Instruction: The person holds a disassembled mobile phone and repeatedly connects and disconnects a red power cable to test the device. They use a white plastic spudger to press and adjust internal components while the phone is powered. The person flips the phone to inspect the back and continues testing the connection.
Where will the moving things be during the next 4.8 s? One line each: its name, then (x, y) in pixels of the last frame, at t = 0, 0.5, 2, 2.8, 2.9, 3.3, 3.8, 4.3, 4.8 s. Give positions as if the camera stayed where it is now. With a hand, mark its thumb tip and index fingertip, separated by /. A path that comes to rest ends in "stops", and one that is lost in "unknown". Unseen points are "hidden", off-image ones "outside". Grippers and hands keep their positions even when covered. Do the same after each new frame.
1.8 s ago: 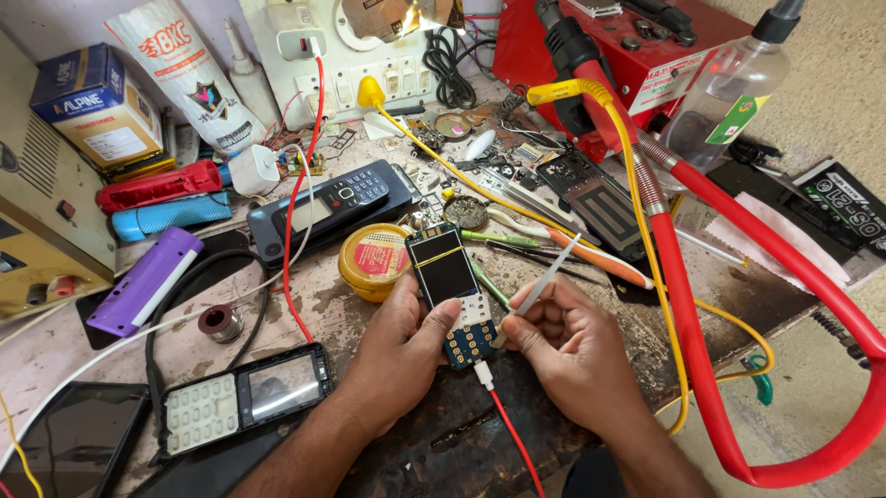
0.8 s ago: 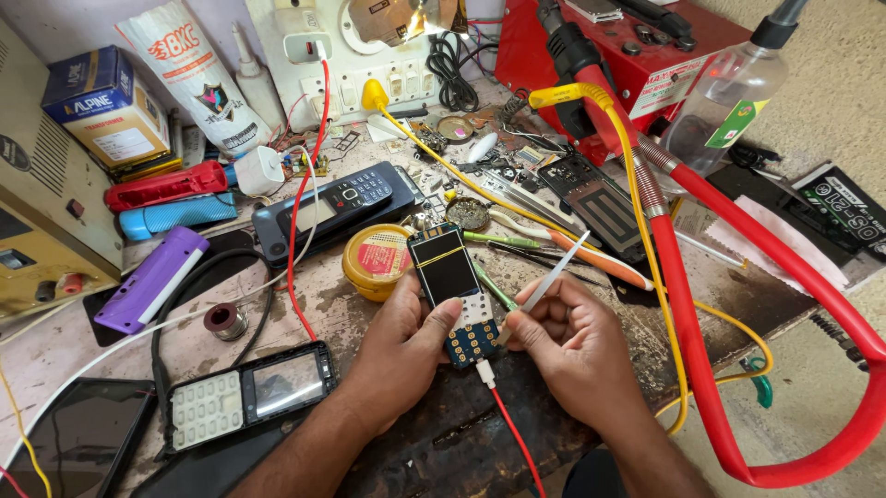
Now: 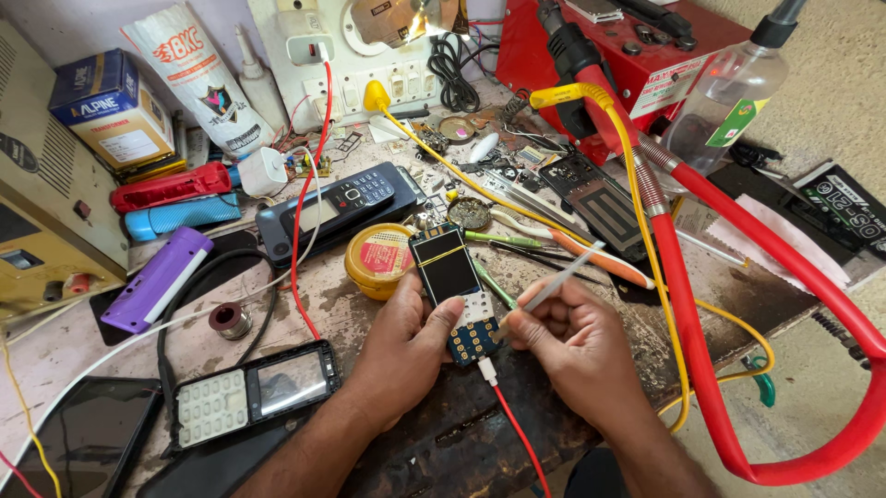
thin silvery-white spudger tool: (552, 286) (547, 292) (529, 297) (555, 292) (550, 294) (545, 293) (566, 290) (577, 295) (555, 307)
left hand: (459, 301)/(458, 283) (463, 300)/(455, 292) (460, 301)/(455, 292) (459, 298)/(458, 283) (460, 297)/(460, 285) (457, 298)/(459, 287) (456, 295)/(459, 284) (474, 319)/(457, 263) (476, 322)/(467, 277)
right hand: (513, 318)/(520, 308) (502, 328)/(513, 316) (482, 340)/(494, 323) (506, 309)/(523, 303) (503, 316)/(519, 309) (497, 315)/(512, 311) (513, 308)/(530, 301) (529, 302)/(548, 298) (504, 306)/(521, 301)

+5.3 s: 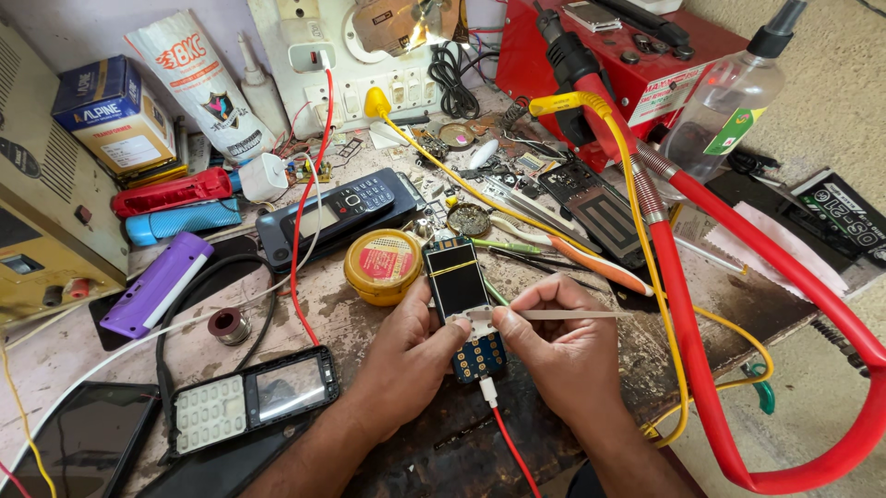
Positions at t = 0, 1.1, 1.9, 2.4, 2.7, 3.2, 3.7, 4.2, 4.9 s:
thin silvery-white spudger tool: (550, 314) (563, 313) (526, 359) (525, 359) (527, 360) (528, 362) (524, 357) (523, 358) (558, 355)
right hand: (498, 313)/(516, 314) (512, 308)/(527, 309) (485, 346)/(493, 336) (485, 344)/(496, 334) (485, 345)/(498, 335) (486, 348)/(498, 335) (483, 344)/(499, 333) (483, 344)/(496, 335) (511, 338)/(522, 334)

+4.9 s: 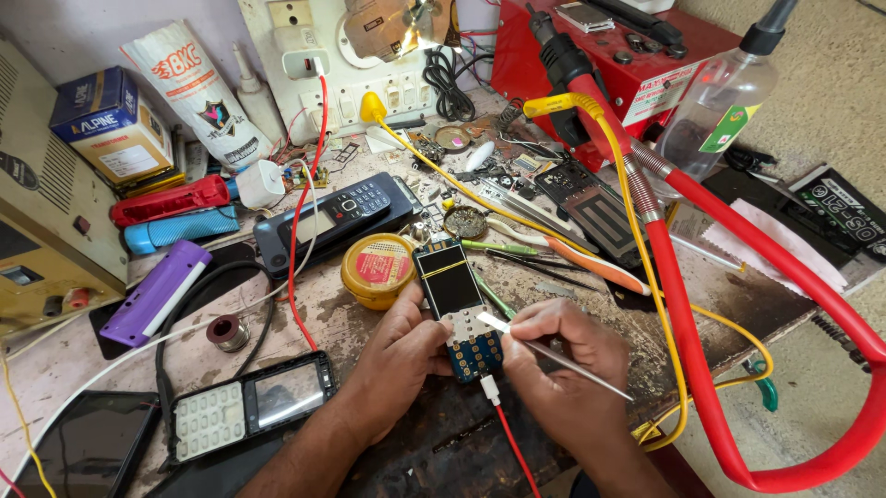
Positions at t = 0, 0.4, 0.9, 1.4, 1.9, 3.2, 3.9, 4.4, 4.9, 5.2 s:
thin silvery-white spudger tool: (554, 356) (541, 355) (544, 350) (539, 360) (534, 359) (538, 364) (547, 364) (589, 325) (577, 307) (560, 286)
left hand: (449, 323)/(462, 288) (471, 329)/(461, 278) (463, 327)/(457, 280) (463, 314)/(456, 283) (459, 313)/(454, 281) (461, 312)/(454, 287) (456, 306)/(453, 285) (472, 332)/(454, 264) (471, 337)/(443, 259) (473, 341)/(443, 260)
right hand: (507, 339)/(518, 335) (498, 342)/(507, 336) (501, 333)/(513, 329) (495, 340)/(509, 331) (493, 342)/(506, 331) (496, 346)/(509, 334) (501, 344)/(514, 337) (552, 297)/(535, 290) (532, 315)/(530, 310) (528, 304)/(530, 280)

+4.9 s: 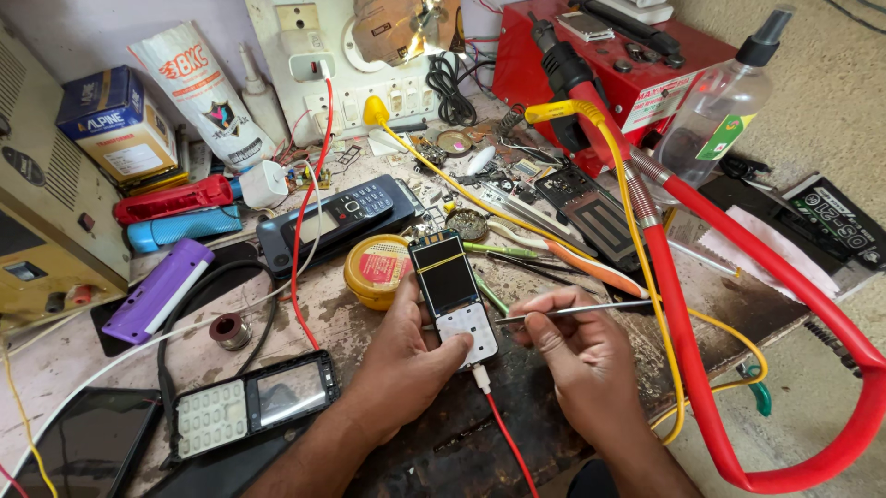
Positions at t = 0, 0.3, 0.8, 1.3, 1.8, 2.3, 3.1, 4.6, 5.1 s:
disassembled mobile phone: (453, 297) (456, 298) (471, 293) (469, 290) (473, 285) (471, 291) (479, 295) (481, 302) (481, 302)
red power cable with white plug: (503, 426) (503, 428) (501, 429) (499, 426) (504, 422) (505, 439) stops
thin silvery-white spudger tool: (574, 310) (558, 290) (529, 283) (519, 292) stops
left hand: (472, 338)/(445, 262) (473, 342)/(445, 263) (481, 327)/(478, 281) (477, 330)/(461, 273) (473, 325)/(449, 264) (475, 321)/(465, 267) (487, 348)/(485, 290) (490, 352)/(498, 305) (490, 354)/(499, 303)
right hand: (531, 317)/(529, 312) (527, 307)/(529, 283) (544, 314)/(545, 293) (534, 305)/(534, 289) (499, 318)/(479, 297) (498, 337)/(481, 295) (500, 335)/(482, 303) (505, 334)/(489, 315) (505, 334)/(488, 314)

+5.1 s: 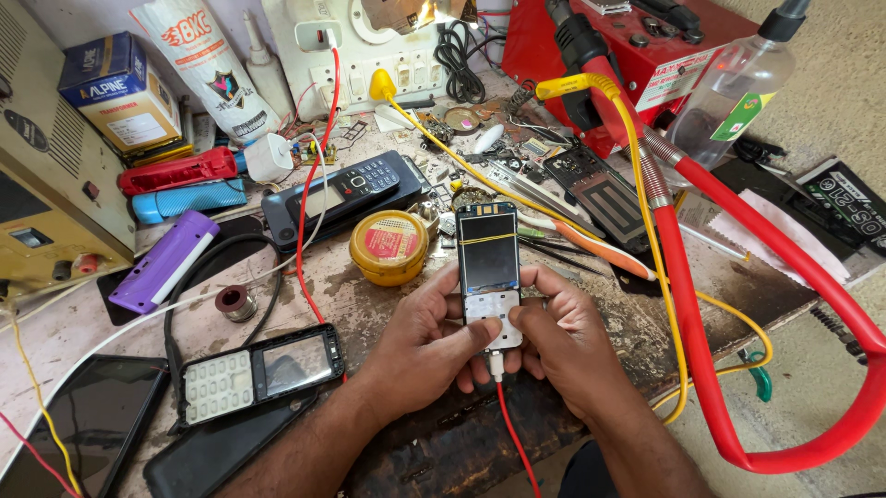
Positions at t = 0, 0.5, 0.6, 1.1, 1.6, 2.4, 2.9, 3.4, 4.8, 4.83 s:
disassembled mobile phone: (489, 275) (489, 275) (488, 274) (489, 275) (488, 274) (490, 274) (490, 273) (425, 248) (450, 243) (445, 248)
red power cable with white plug: (508, 418) (508, 419) (508, 418) (507, 418) (508, 417) (508, 417) (511, 416) (543, 417) (501, 349) (498, 353)
left hand: (497, 326)/(507, 277) (496, 326)/(506, 276) (497, 326)/(505, 277) (498, 325)/(503, 276) (497, 326)/(505, 277) (498, 327)/(504, 279) (497, 325)/(501, 275) (430, 255)/(438, 237) (447, 255)/(438, 247) (433, 251)/(442, 247)
right hand: (512, 308)/(496, 288) (510, 310)/(495, 287) (511, 308)/(497, 288) (511, 309)/(496, 290) (512, 309)/(497, 290) (510, 309)/(495, 289) (512, 309)/(495, 284) (475, 348)/(482, 311) (475, 328)/(487, 294) (471, 331)/(484, 295)

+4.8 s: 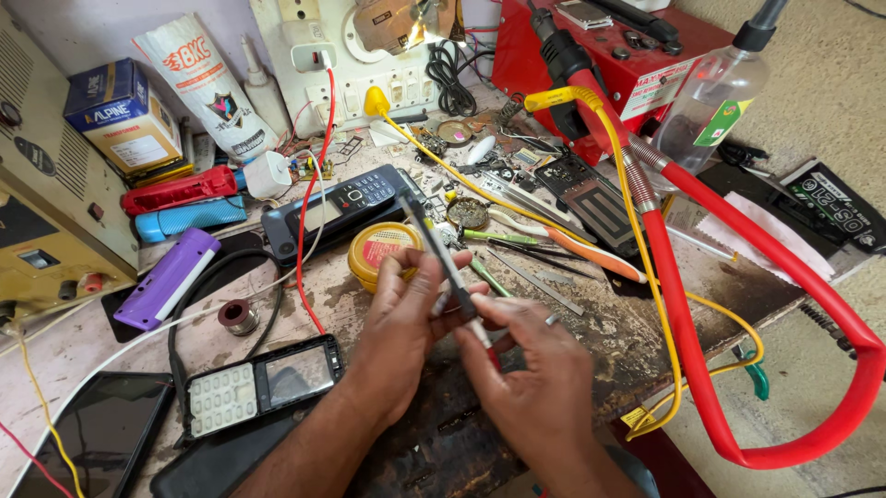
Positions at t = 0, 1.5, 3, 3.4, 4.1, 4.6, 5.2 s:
disassembled mobile phone: (440, 257) (441, 254) (418, 239) (427, 242) (438, 243) (449, 249) (444, 238)
red power cable with white plug: (494, 358) (474, 410) (527, 414) (539, 436) (529, 416) (524, 415) (517, 407)
yellow and white phone battery: hidden (537, 294) (520, 334) (517, 333) (525, 336) (531, 341) (518, 334)
left hand: (428, 260)/(437, 256) (431, 253)/(434, 260) (428, 256)/(420, 241) (439, 265)/(427, 242) (457, 277)/(446, 248) (473, 289)/(459, 254) (457, 275)/(448, 257)
right hand: (467, 337)/(479, 302) (557, 280)/(549, 244) (479, 323)/(471, 323) (475, 322)/(468, 321) (480, 325)/(473, 333) (487, 326)/(480, 330) (476, 324)/(462, 337)

